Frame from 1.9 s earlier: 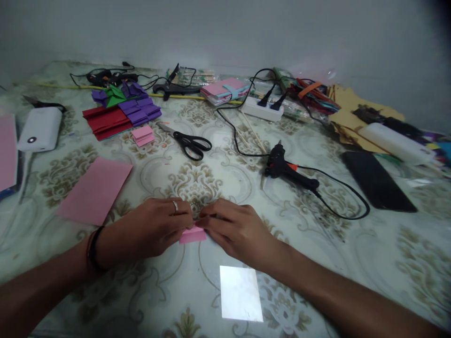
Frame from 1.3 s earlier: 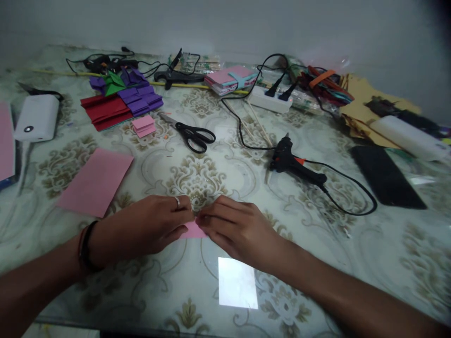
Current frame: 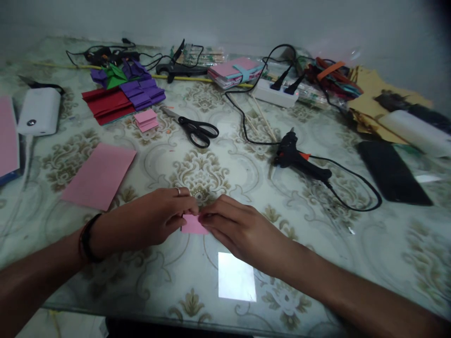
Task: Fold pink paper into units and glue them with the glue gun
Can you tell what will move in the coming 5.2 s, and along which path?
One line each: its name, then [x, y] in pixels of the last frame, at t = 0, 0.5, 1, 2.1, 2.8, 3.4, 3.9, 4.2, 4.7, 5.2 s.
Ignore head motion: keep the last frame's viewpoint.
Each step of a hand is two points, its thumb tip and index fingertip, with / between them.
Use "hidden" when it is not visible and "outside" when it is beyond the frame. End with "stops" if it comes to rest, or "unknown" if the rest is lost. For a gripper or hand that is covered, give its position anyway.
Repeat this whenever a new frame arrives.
small folded pink paper: [194, 223] [196, 225] [196, 223] [193, 226] [201, 220] [203, 219] [201, 219] [199, 218] [200, 218] [203, 219]
left hand: [183, 215]/[193, 223] [184, 218]/[188, 228] [164, 231]/[194, 227] [176, 222]/[189, 215] [192, 206]/[197, 211] [194, 214]/[197, 221] [192, 215]/[199, 224] [188, 221]/[191, 229] [183, 233]/[196, 223] [185, 226]/[201, 230]
right hand: [207, 223]/[200, 228] [206, 224]/[199, 226] [213, 232]/[202, 226] [205, 239]/[198, 231] [217, 218]/[206, 221] [218, 221]/[208, 223] [215, 227]/[206, 224] [214, 231]/[202, 221] [228, 248]/[207, 224] [213, 227]/[209, 224]

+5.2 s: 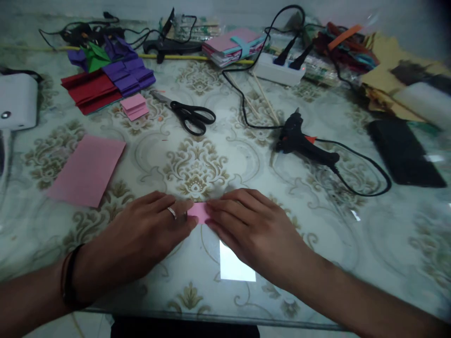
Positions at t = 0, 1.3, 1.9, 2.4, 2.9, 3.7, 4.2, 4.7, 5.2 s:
small folded pink paper: [199, 212] [200, 212] [202, 222] [200, 218] [199, 220] [199, 212] stops
left hand: [180, 220]/[197, 224] [197, 209]/[198, 211] [196, 216]/[193, 231] [189, 214]/[187, 225] [191, 212]/[190, 226] [182, 207]/[191, 211] [186, 209]/[194, 210] [187, 211]/[194, 211] [190, 214]/[192, 217]
right hand: [210, 220]/[206, 216] [204, 210]/[205, 212] [210, 215]/[209, 229] [210, 216]/[210, 221] [207, 216]/[207, 227] [211, 209]/[210, 216] [209, 209]/[204, 216] [209, 209]/[204, 218] [210, 215]/[206, 223]

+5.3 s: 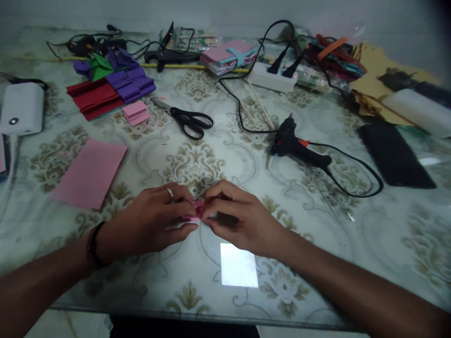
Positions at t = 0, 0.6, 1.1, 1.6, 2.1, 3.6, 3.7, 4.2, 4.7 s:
left hand: [194, 220]/[193, 219] [190, 216]/[195, 215] [187, 211]/[192, 207] [187, 212]/[196, 209] [190, 217]/[190, 218] [184, 216]/[183, 225] [185, 216]/[184, 223] [181, 219]/[186, 224] [173, 230]/[182, 224]
right hand: [207, 217]/[203, 224] [204, 215]/[201, 217] [204, 212]/[199, 213] [202, 216]/[196, 214] [204, 221]/[194, 217] [209, 227]/[193, 218] [208, 227]/[192, 217] [206, 228]/[194, 217] [210, 231]/[201, 226]

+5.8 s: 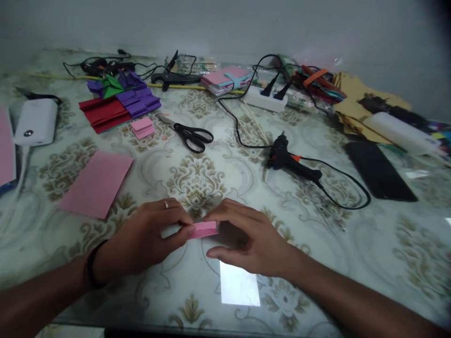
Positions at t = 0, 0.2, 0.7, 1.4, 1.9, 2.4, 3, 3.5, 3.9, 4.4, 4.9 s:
small folded pink paper: [204, 229] [205, 237] [200, 216] [195, 207] [194, 230] [193, 215] [199, 213] [204, 219] [206, 221] [205, 215] [200, 210]
left hand: [191, 225]/[191, 230] [199, 231]/[197, 241] [198, 212]/[192, 226] [194, 209]/[185, 219] [194, 234]/[183, 240] [196, 218]/[182, 227] [192, 216]/[191, 216] [197, 224]/[193, 224] [198, 227]/[193, 225] [199, 221]/[195, 224] [195, 209]/[188, 223]
right hand: [203, 251]/[203, 229] [206, 232]/[211, 238] [203, 213]/[217, 229] [198, 210]/[207, 214] [203, 235]/[207, 236] [200, 221]/[207, 222] [202, 216]/[205, 222] [200, 223]/[201, 224] [202, 226]/[203, 226] [198, 222]/[204, 222] [198, 212]/[213, 219]

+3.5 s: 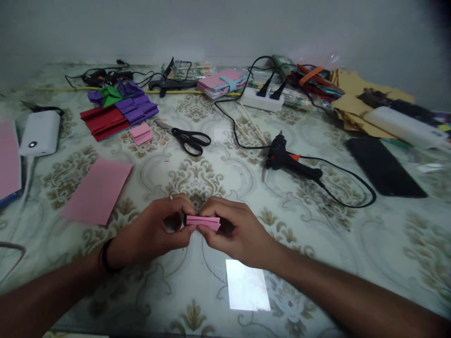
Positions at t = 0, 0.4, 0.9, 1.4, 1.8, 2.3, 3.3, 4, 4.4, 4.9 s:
small folded pink paper: [202, 223] [205, 225] [204, 219] [199, 214] [198, 215] [189, 217] [194, 226] [194, 229] [195, 231] [197, 245]
left hand: [196, 228]/[192, 228] [196, 231]/[192, 229] [198, 225]/[194, 228] [193, 213]/[187, 227] [191, 210]/[179, 224] [190, 218]/[180, 226] [197, 220]/[190, 233] [196, 224]/[190, 231] [189, 226]/[191, 235] [193, 243]/[188, 254]
right hand: [198, 227]/[200, 228] [200, 230]/[202, 230] [197, 226]/[203, 226] [196, 216]/[212, 222] [194, 218]/[208, 224] [193, 221]/[204, 221] [193, 230]/[208, 231] [196, 225]/[207, 236] [198, 229]/[203, 234] [203, 249]/[204, 243]

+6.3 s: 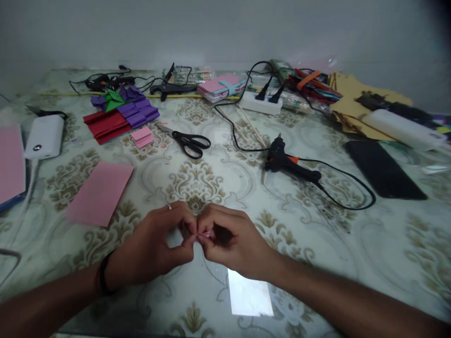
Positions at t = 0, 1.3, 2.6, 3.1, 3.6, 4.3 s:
small folded pink paper: [200, 236] [193, 225] [199, 244] [197, 227] [202, 238] [188, 228]
left hand: [188, 236]/[194, 237] [186, 226]/[184, 230] [192, 243]/[191, 258] [187, 223]/[185, 232] [196, 234]/[190, 249] [177, 209]/[160, 234]
right hand: [200, 237]/[201, 241] [200, 224]/[206, 227] [203, 246]/[206, 252] [205, 228]/[209, 226] [204, 234]/[211, 241] [211, 225]/[216, 224]

